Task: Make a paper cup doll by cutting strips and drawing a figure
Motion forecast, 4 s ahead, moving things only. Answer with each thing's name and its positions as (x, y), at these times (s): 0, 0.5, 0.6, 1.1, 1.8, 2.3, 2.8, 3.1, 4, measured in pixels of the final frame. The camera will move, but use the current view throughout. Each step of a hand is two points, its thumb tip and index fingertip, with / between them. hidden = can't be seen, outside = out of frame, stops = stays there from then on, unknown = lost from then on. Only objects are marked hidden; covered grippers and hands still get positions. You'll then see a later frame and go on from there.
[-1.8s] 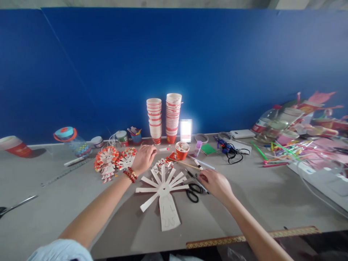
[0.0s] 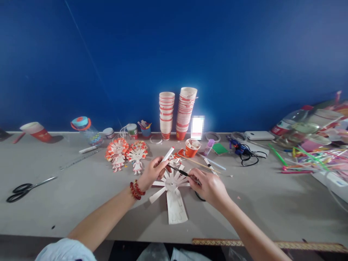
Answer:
white marker with red end: (167, 156) (169, 160) (168, 159) (159, 176) (203, 235) (203, 201) (192, 199) (191, 200) (189, 200)
thin black pen: (180, 171) (181, 174) (181, 174) (179, 157) (178, 154) stops
left hand: (169, 161)/(168, 164) (173, 166)/(169, 169) (172, 165)/(170, 169) (165, 177)/(166, 178) (185, 247)/(177, 244) (169, 211)/(173, 204) (168, 219)/(172, 207) stops
right hand: (191, 178)/(190, 179) (190, 179)/(192, 183) (190, 180)/(191, 184) (184, 162)/(181, 160) (183, 229)/(193, 239) (187, 196)/(188, 198) (181, 197)/(183, 200) stops

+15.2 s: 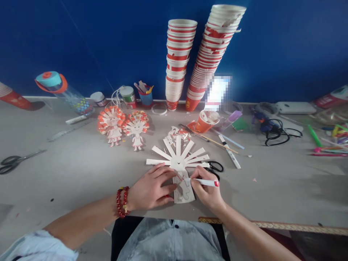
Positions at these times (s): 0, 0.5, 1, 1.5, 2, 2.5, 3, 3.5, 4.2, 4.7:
white marker with red end: (206, 182) (206, 181) (206, 181) (208, 182) (204, 182) (202, 179) (200, 178) stops
right hand: (194, 179)/(196, 184) (194, 178)/(197, 184) (195, 178)/(197, 183) (196, 176)/(195, 175) (192, 178)/(193, 183) (190, 174)/(191, 178) stops

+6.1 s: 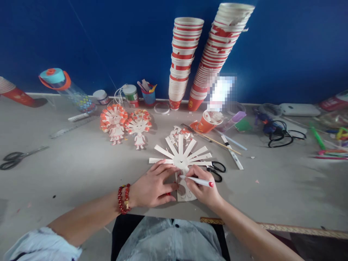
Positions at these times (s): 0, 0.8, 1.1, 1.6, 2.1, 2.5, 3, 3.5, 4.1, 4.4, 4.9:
right hand: (189, 178)/(191, 182) (189, 179)/(190, 183) (189, 179)/(191, 183) (189, 180)/(190, 185) (189, 184)/(190, 187) (189, 186)/(190, 188) (189, 185)/(191, 188) (190, 185)/(192, 187) (191, 179)/(193, 184) stops

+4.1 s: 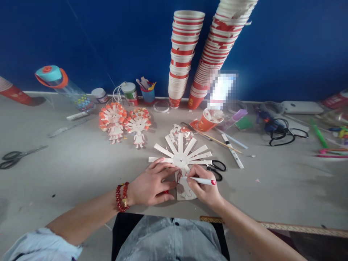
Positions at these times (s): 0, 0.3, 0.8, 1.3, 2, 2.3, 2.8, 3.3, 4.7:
white marker with red end: (202, 181) (202, 180) (201, 182) (200, 182) (204, 182) (203, 183) (205, 188) (205, 190) (203, 191)
right hand: (191, 179)/(193, 183) (190, 179)/(192, 183) (191, 180)/(192, 184) (190, 182)/(192, 186) (192, 182)/(194, 186) (191, 182)/(193, 187) (193, 186)/(193, 190) (192, 188)/(193, 193) (191, 188)/(192, 193)

